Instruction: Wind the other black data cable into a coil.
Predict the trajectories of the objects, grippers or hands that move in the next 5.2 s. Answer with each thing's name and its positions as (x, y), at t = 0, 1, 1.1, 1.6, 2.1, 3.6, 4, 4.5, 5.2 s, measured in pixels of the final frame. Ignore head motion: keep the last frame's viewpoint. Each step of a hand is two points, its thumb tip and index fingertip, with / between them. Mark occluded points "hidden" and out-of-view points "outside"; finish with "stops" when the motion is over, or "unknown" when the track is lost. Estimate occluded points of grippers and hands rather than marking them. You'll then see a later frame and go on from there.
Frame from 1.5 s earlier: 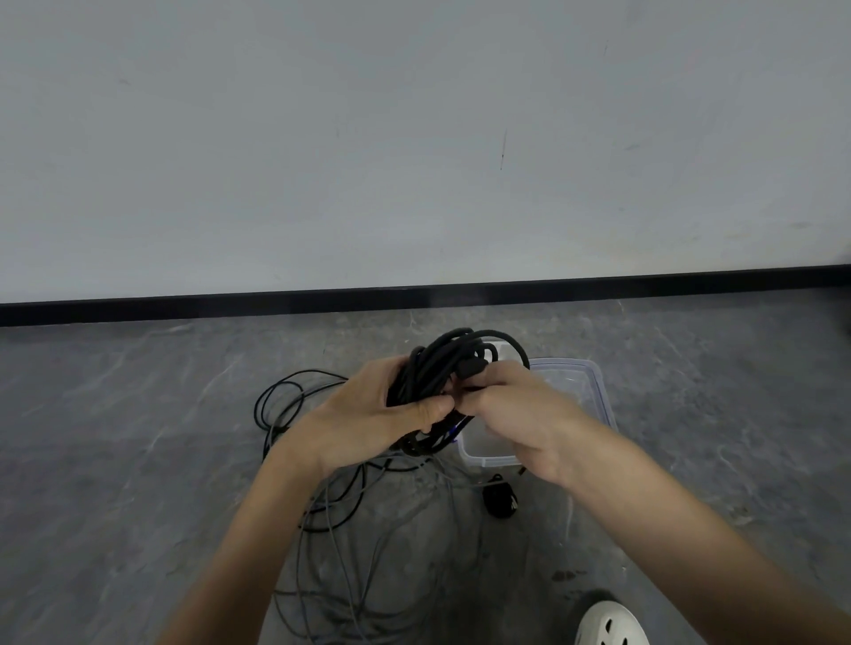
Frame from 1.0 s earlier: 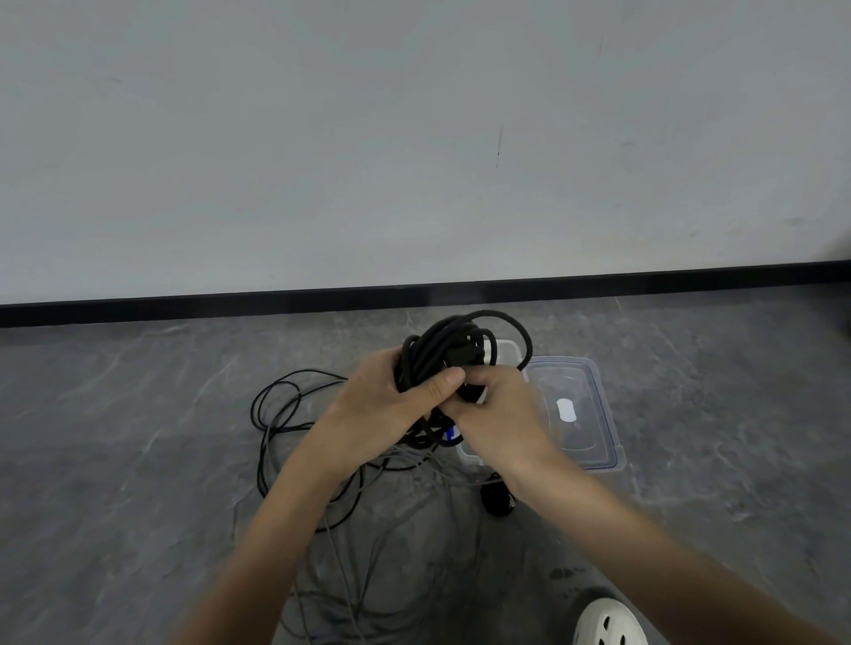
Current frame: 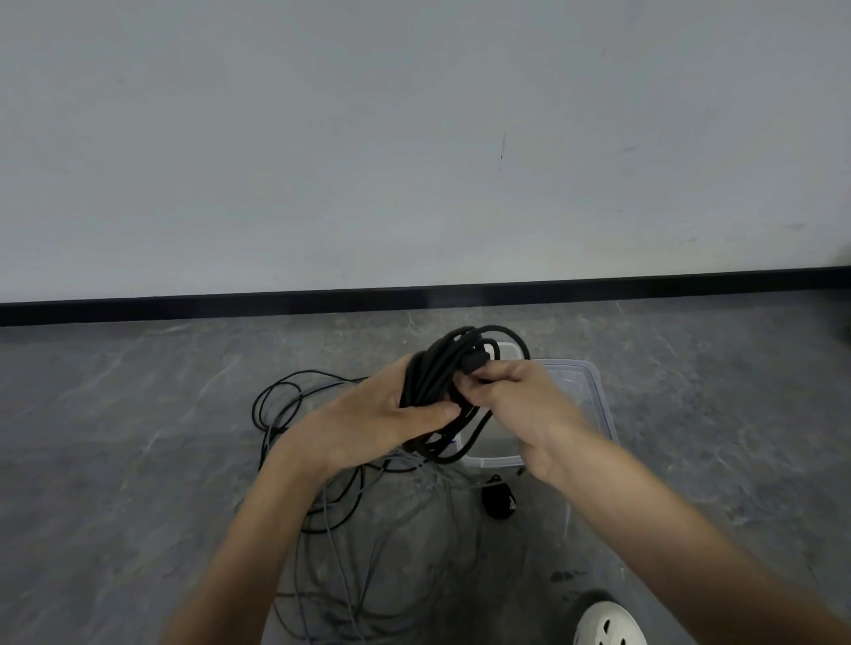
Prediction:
thick black coiled cable: (439, 375) (445, 372) (441, 366) (440, 375) (431, 361) (419, 353) (396, 365) (420, 359) (445, 372)
left hand: (458, 406)/(465, 372) (467, 401)/(466, 363) (466, 379)/(463, 361) (463, 344)/(443, 369) (435, 328)/(418, 372) (424, 347)/(408, 321) (371, 330)/(374, 334) (386, 308)/(407, 314) (408, 313)/(443, 329)
right hand: (454, 381)/(442, 374) (463, 380)/(453, 367) (462, 368)/(450, 360) (448, 364)/(429, 374) (432, 366)/(426, 388) (469, 366)/(471, 402) (508, 373)/(514, 406) (527, 305)/(547, 307) (494, 309)/(470, 346)

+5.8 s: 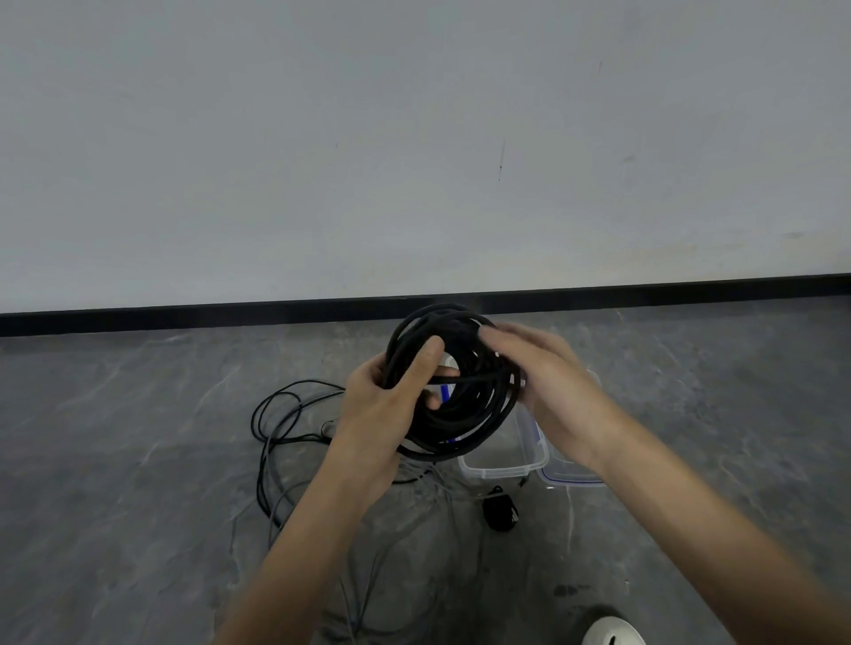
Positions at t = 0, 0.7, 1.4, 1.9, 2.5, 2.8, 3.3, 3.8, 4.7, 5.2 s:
thick black coiled cable: (452, 380) (452, 388) (471, 361) (458, 375) (473, 410) (471, 410) (438, 394) (430, 404) (424, 407) (418, 408)
left hand: (440, 341)/(449, 355) (444, 349)/(453, 355) (530, 477)/(487, 355) (456, 389)/(447, 353) (463, 395)/(458, 412) (465, 387)/(449, 419) (441, 371)/(428, 379) (418, 349)/(427, 380) (418, 346)/(411, 352) (406, 343)/(405, 346)
right hand: (481, 330)/(458, 335) (517, 304)/(454, 348) (522, 311)/(480, 339) (491, 327)/(469, 361) (535, 301)/(535, 331) (552, 298)/(553, 329) (548, 299)/(541, 329) (472, 343)/(495, 360) (449, 361)/(456, 345) (459, 382)/(431, 372)

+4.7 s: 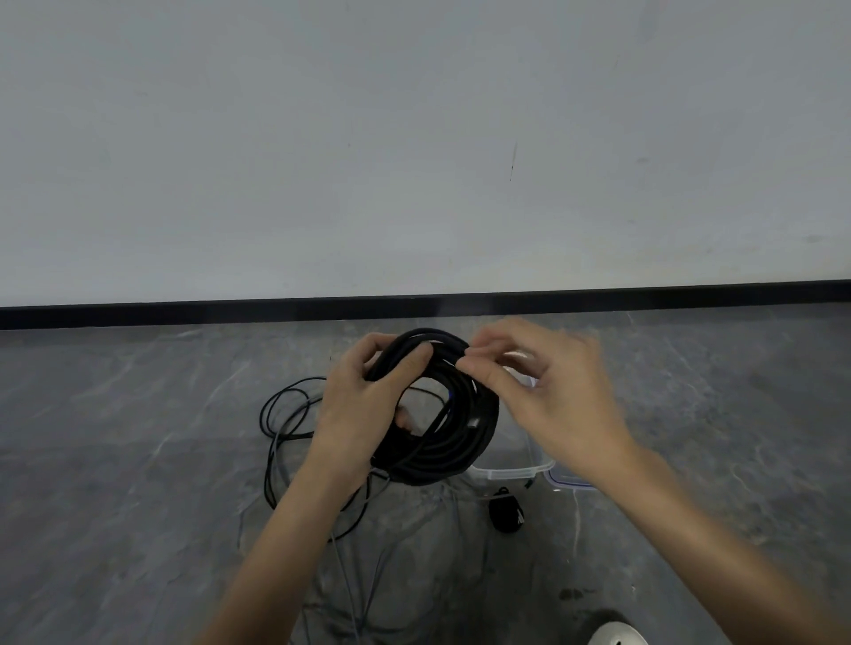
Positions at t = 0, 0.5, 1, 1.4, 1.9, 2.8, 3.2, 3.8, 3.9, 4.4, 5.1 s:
thick black coiled cable: (433, 406) (427, 407) (443, 399) (439, 393) (434, 393) (436, 392) (440, 396) (448, 405) (448, 403) (457, 409) (466, 411)
left hand: (428, 345)/(421, 351) (416, 341)/(415, 345) (431, 349)/(428, 338) (422, 339)/(419, 332) (419, 346)/(419, 337) (419, 344)/(420, 335) (423, 350)/(425, 345) (431, 360)/(434, 344) (432, 361)/(435, 345) (442, 365)/(444, 357) (449, 370)/(450, 353)
right hand: (460, 360)/(466, 344) (469, 381)/(441, 371) (460, 375)/(460, 364) (464, 361)/(458, 346) (463, 360)/(459, 347) (471, 341)/(469, 335) (470, 351)/(470, 351) (471, 355)/(476, 365) (470, 354)/(478, 365) (466, 359)/(471, 359) (462, 372)/(463, 365)

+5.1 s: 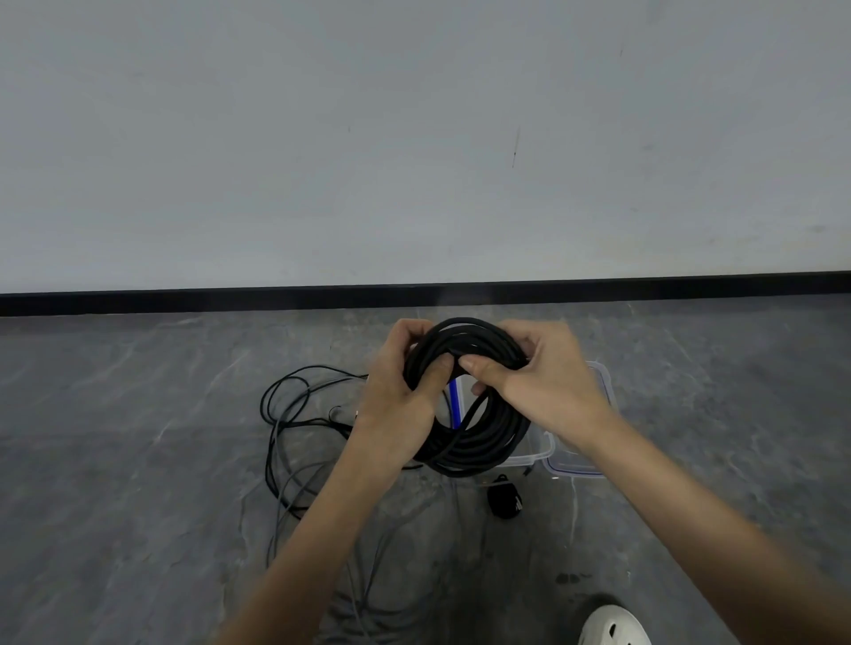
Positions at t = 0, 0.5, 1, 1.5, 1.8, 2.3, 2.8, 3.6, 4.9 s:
thick black coiled cable: (467, 396) (457, 406) (452, 410) (447, 409) (455, 404) (458, 403) (466, 384) (477, 411) (565, 514)
left hand: (450, 356)/(451, 339) (440, 359)/(437, 333) (443, 361)/(431, 342) (440, 359)/(427, 342) (453, 361)/(438, 336) (455, 368)/(450, 345) (466, 362)/(445, 321) (435, 355)/(455, 369) (559, 554)/(539, 479)
right hand: (463, 358)/(463, 351) (453, 379)/(454, 366) (450, 377)/(447, 372) (461, 369)/(452, 371) (471, 357)/(467, 366) (477, 357)/(483, 352) (474, 350)/(482, 326) (504, 420)/(499, 398) (578, 555)/(584, 484)

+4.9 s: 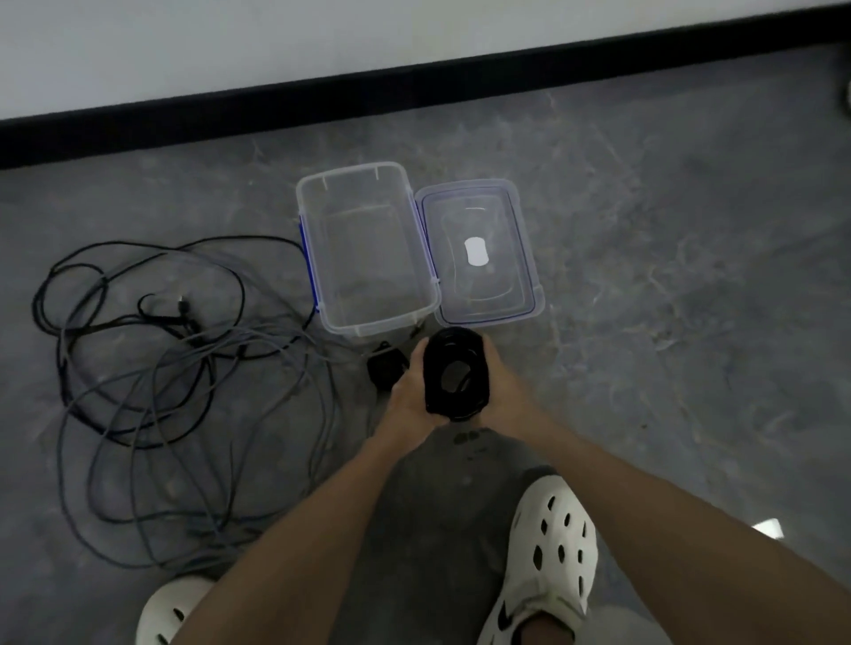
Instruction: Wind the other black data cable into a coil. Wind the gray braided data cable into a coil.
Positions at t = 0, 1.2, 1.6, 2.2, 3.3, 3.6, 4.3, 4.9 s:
gray braided cable: (199, 432) (199, 432) (190, 427) (131, 328) outside outside outside outside
left hand: (450, 418)/(424, 340) (302, 405)/(306, 383) (268, 411)/(283, 386) (148, 328)/(161, 296) outside outside/(26, 306) unknown
right hand: (470, 416)/(479, 335) (339, 400)/(334, 372) (337, 375)/(332, 354) (172, 315)/(144, 300) (191, 308)/(5, 336) unknown

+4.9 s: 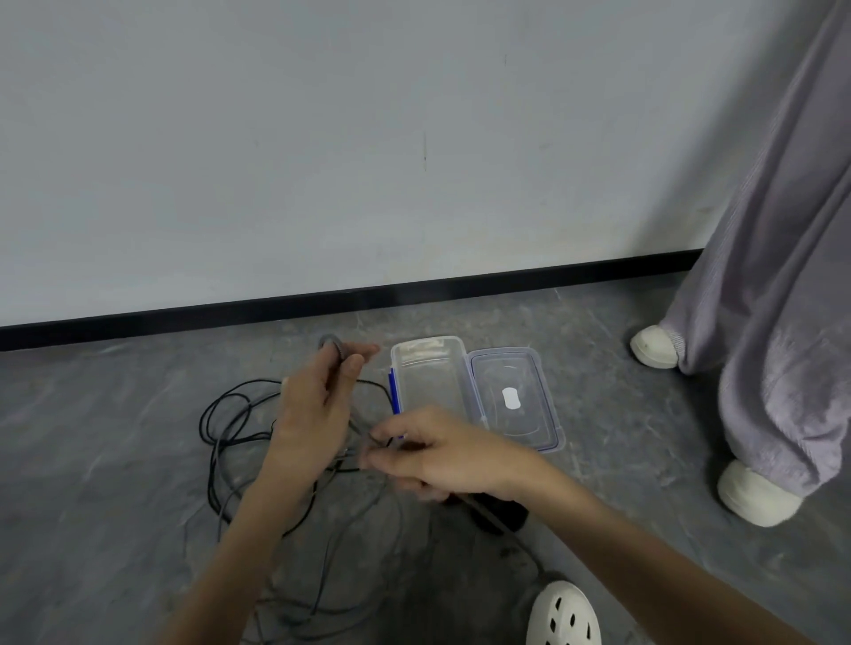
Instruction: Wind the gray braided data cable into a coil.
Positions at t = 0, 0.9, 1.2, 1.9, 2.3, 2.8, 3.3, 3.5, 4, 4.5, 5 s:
gray braided cable: (362, 428) (401, 399) (396, 402) (382, 407) (377, 412) (394, 424) (407, 432) (404, 430) (412, 411) (418, 395) (415, 399)
left hand: (355, 355)/(372, 353) (418, 366)/(420, 403) (398, 346)/(423, 376) (385, 351)/(415, 355) (377, 366)/(403, 364) (398, 372)/(407, 422) (427, 390)/(445, 444) (422, 396)/(441, 445) (424, 383)/(445, 428) (430, 395)/(432, 425) (423, 381)/(436, 416)
right hand: (369, 450)/(361, 464) (424, 368)/(413, 389) (426, 369)/(408, 387) (386, 447)/(387, 458) (396, 431)/(398, 451) (414, 420)/(394, 433) (423, 382)/(406, 377) (418, 382)/(396, 385) (418, 373)/(412, 383) (420, 379)/(412, 379) (422, 359)/(408, 367)

